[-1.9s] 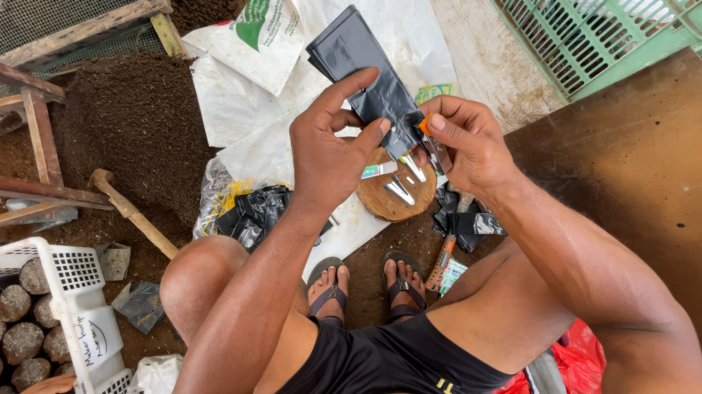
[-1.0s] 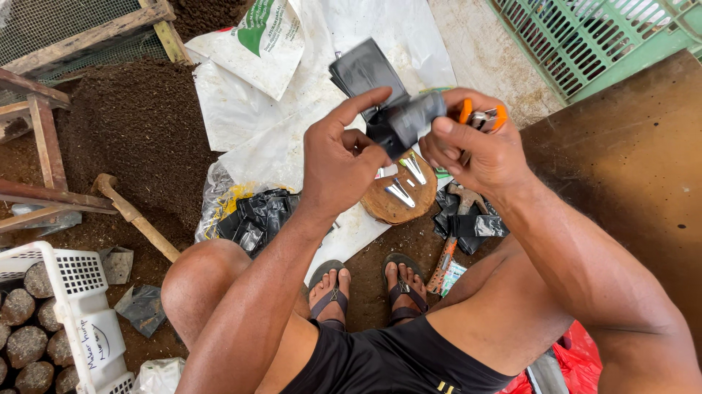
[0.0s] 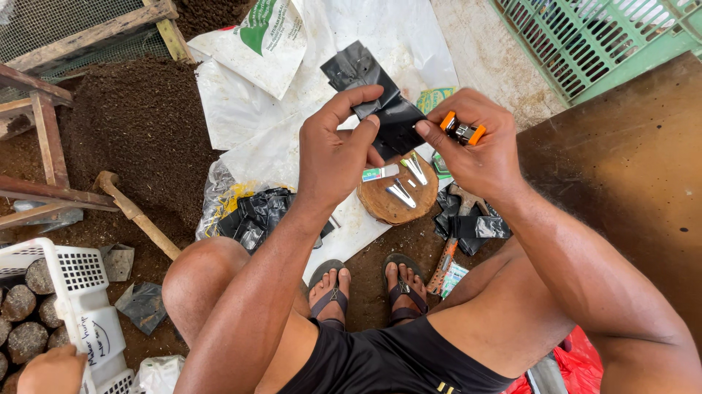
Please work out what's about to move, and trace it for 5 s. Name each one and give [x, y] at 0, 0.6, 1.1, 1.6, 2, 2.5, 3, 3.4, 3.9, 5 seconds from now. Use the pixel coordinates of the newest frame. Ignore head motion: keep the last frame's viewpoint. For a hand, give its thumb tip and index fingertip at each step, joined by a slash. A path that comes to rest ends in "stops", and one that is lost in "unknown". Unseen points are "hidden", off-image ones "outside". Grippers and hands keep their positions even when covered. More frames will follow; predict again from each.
stack of black plastic bags: [375, 102] [348, 69] [359, 73] [370, 78] [372, 78] [366, 82] [369, 81] [379, 107] [375, 114] [357, 75]
orange and metal stapler: [462, 130] [423, 141] [417, 155] [417, 158] [416, 156] [438, 144] [441, 145] [487, 119] [455, 130] [416, 156]
left hand: [373, 121]/[379, 93] [369, 113]/[346, 58] [378, 119]/[360, 61] [387, 125]/[371, 69] [389, 126]/[374, 69] [383, 124]/[367, 68] [385, 127]/[369, 71] [388, 123]/[383, 94] [362, 107]/[379, 93] [377, 117]/[364, 69]
right hand: [419, 125]/[431, 126] [438, 133]/[403, 126] [423, 138]/[402, 134] [419, 143]/[401, 137] [413, 144]/[400, 139] [439, 125]/[420, 123] [446, 129]/[426, 126] [448, 125]/[434, 107] [415, 135]/[421, 137] [419, 142]/[402, 135]

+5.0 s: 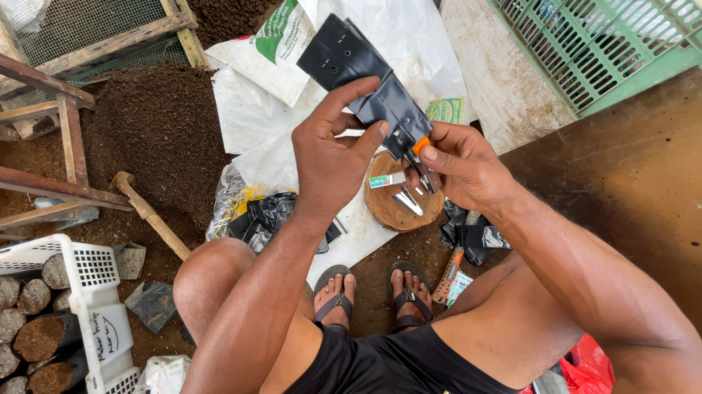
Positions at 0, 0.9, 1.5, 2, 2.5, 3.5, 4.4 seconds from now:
stack of black plastic bags: [367, 85] [380, 91] [375, 91] [376, 93] [396, 114] [408, 102] [386, 63]
orange and metal stapler: [423, 164] [425, 163] [440, 151] [438, 151] [496, 127] [491, 117] [439, 156]
left hand: [386, 126]/[374, 80] [396, 133]/[390, 88] [393, 134]/[384, 85] [395, 136]/[387, 87] [395, 135]/[396, 104] [412, 133]/[409, 91] [406, 110]/[391, 51]
right hand: [426, 151]/[409, 144] [423, 153]/[411, 144] [442, 137]/[428, 131] [431, 138]/[426, 138] [454, 133]/[446, 123] [459, 120]/[455, 131] [446, 149]/[430, 134]

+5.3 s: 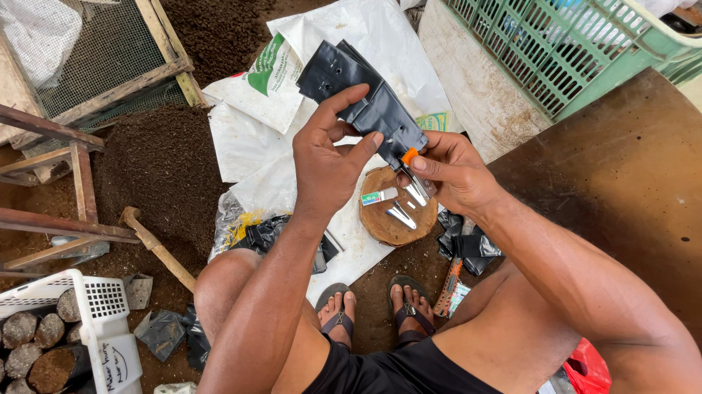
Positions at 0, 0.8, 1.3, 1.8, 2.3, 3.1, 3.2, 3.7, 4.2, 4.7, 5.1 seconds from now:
stack of black plastic bags: [363, 102] [361, 106] [361, 109] [369, 114] [364, 122] [367, 131] [365, 129] [367, 126] [349, 109] [345, 105] [352, 107]
orange and metal stapler: [412, 173] [421, 166] [426, 162] [460, 141] [446, 145] [454, 144] [452, 149] [454, 152] [425, 152] [396, 179] [398, 176]
left hand: [380, 137]/[366, 89] [381, 142]/[366, 93] [382, 144]/[366, 94] [369, 157]/[372, 97] [351, 124]/[334, 87] [335, 121]/[332, 73] [334, 121]/[326, 69] [355, 129]/[366, 106] [366, 138]/[343, 84] [365, 137]/[338, 83] [372, 137]/[348, 84]
right hand: [415, 161]/[400, 150] [420, 155]/[409, 148] [423, 150]/[416, 145] [420, 151]/[423, 149] [407, 156]/[418, 156] [416, 151]/[419, 156] [412, 158]/[416, 162] [418, 161]/[421, 164] [415, 160]/[403, 155] [400, 165]/[382, 159] [401, 165]/[387, 158]

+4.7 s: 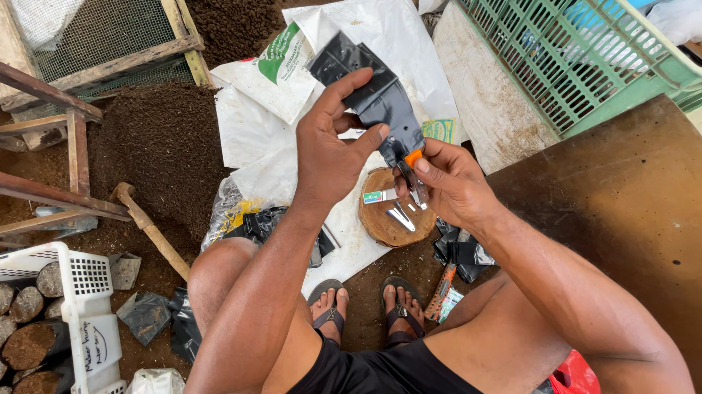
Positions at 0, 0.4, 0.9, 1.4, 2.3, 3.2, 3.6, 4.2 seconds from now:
stack of black plastic bags: [373, 96] [380, 99] [383, 102] [379, 102] [388, 107] [380, 120] [380, 112] [358, 85]
orange and metal stapler: [414, 176] [416, 174] [415, 174] [435, 162] [474, 145] [469, 149] [475, 141] [417, 170]
left hand: [389, 131]/[369, 73] [396, 132]/[379, 76] [398, 136]/[382, 78] [395, 136]/[380, 80] [385, 146]/[390, 80] [364, 111]/[386, 96] [396, 139]/[387, 94] [379, 118]/[360, 69]
right hand: [420, 163]/[400, 155] [420, 163]/[406, 155] [416, 161]/[407, 153] [438, 147]/[425, 142] [435, 151]/[437, 152] [431, 148]/[432, 143] [437, 142]/[437, 146] [428, 159]/[409, 151]

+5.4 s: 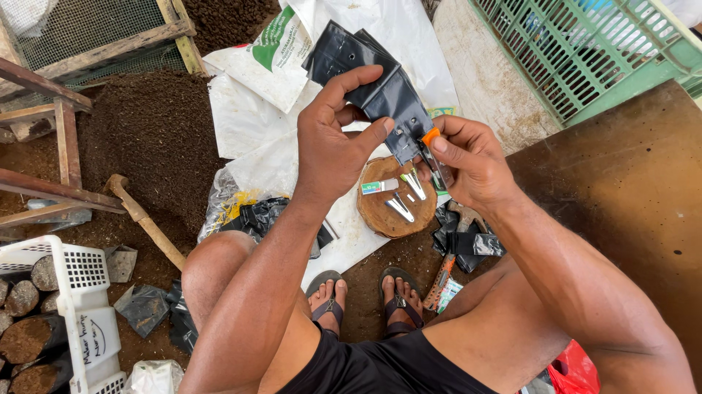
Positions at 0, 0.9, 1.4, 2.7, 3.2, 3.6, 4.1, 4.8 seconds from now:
stack of black plastic bags: [373, 88] [382, 93] [381, 102] [361, 76] [377, 85] [380, 87] [373, 91] [378, 92]
orange and metal stapler: [435, 158] [472, 134] [451, 141] [418, 159] [422, 161] [421, 159] [440, 147] [456, 136]
left hand: [392, 123]/[378, 71] [385, 138]/[391, 76] [372, 103]/[379, 88] [381, 112]/[363, 62] [398, 126]/[385, 76] stops
right hand: [435, 140]/[421, 136] [433, 141]/[435, 140] [411, 147]/[426, 144] [429, 146]/[411, 143] [427, 146]/[410, 139] [423, 146]/[411, 141] [446, 129]/[431, 129] [454, 135]/[433, 126]

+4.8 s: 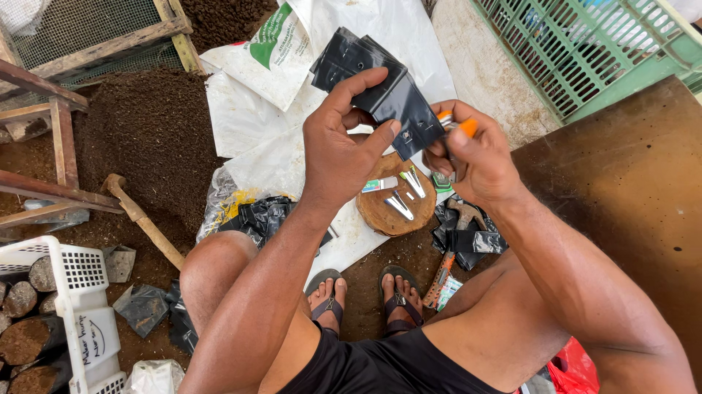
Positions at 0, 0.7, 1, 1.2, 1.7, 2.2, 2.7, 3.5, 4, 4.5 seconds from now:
stack of black plastic bags: [377, 90] [384, 110] [381, 113] [377, 108] [355, 80] [357, 74] [359, 84] [374, 93] stops
orange and metal stapler: [455, 134] [463, 133] [469, 133] [468, 135] [432, 141] [410, 159] [420, 160] [422, 162] [420, 158] [441, 149]
left hand: [395, 125]/[383, 74] [365, 100]/[369, 83] [365, 101]/[386, 86] [373, 112]/[385, 93] [378, 112]/[362, 68] [386, 115]/[372, 70] [380, 109]/[362, 65] [394, 120]/[382, 79] [394, 122]/[382, 79] [391, 121]/[377, 77]
right hand: [454, 133]/[432, 124] [420, 140]/[431, 142] [428, 136]/[433, 131] [426, 130]/[438, 139] [453, 131]/[414, 124] [422, 149]/[404, 141] [428, 145]/[414, 138] [422, 150]/[410, 142] [419, 147]/[410, 140] [441, 133]/[430, 130]

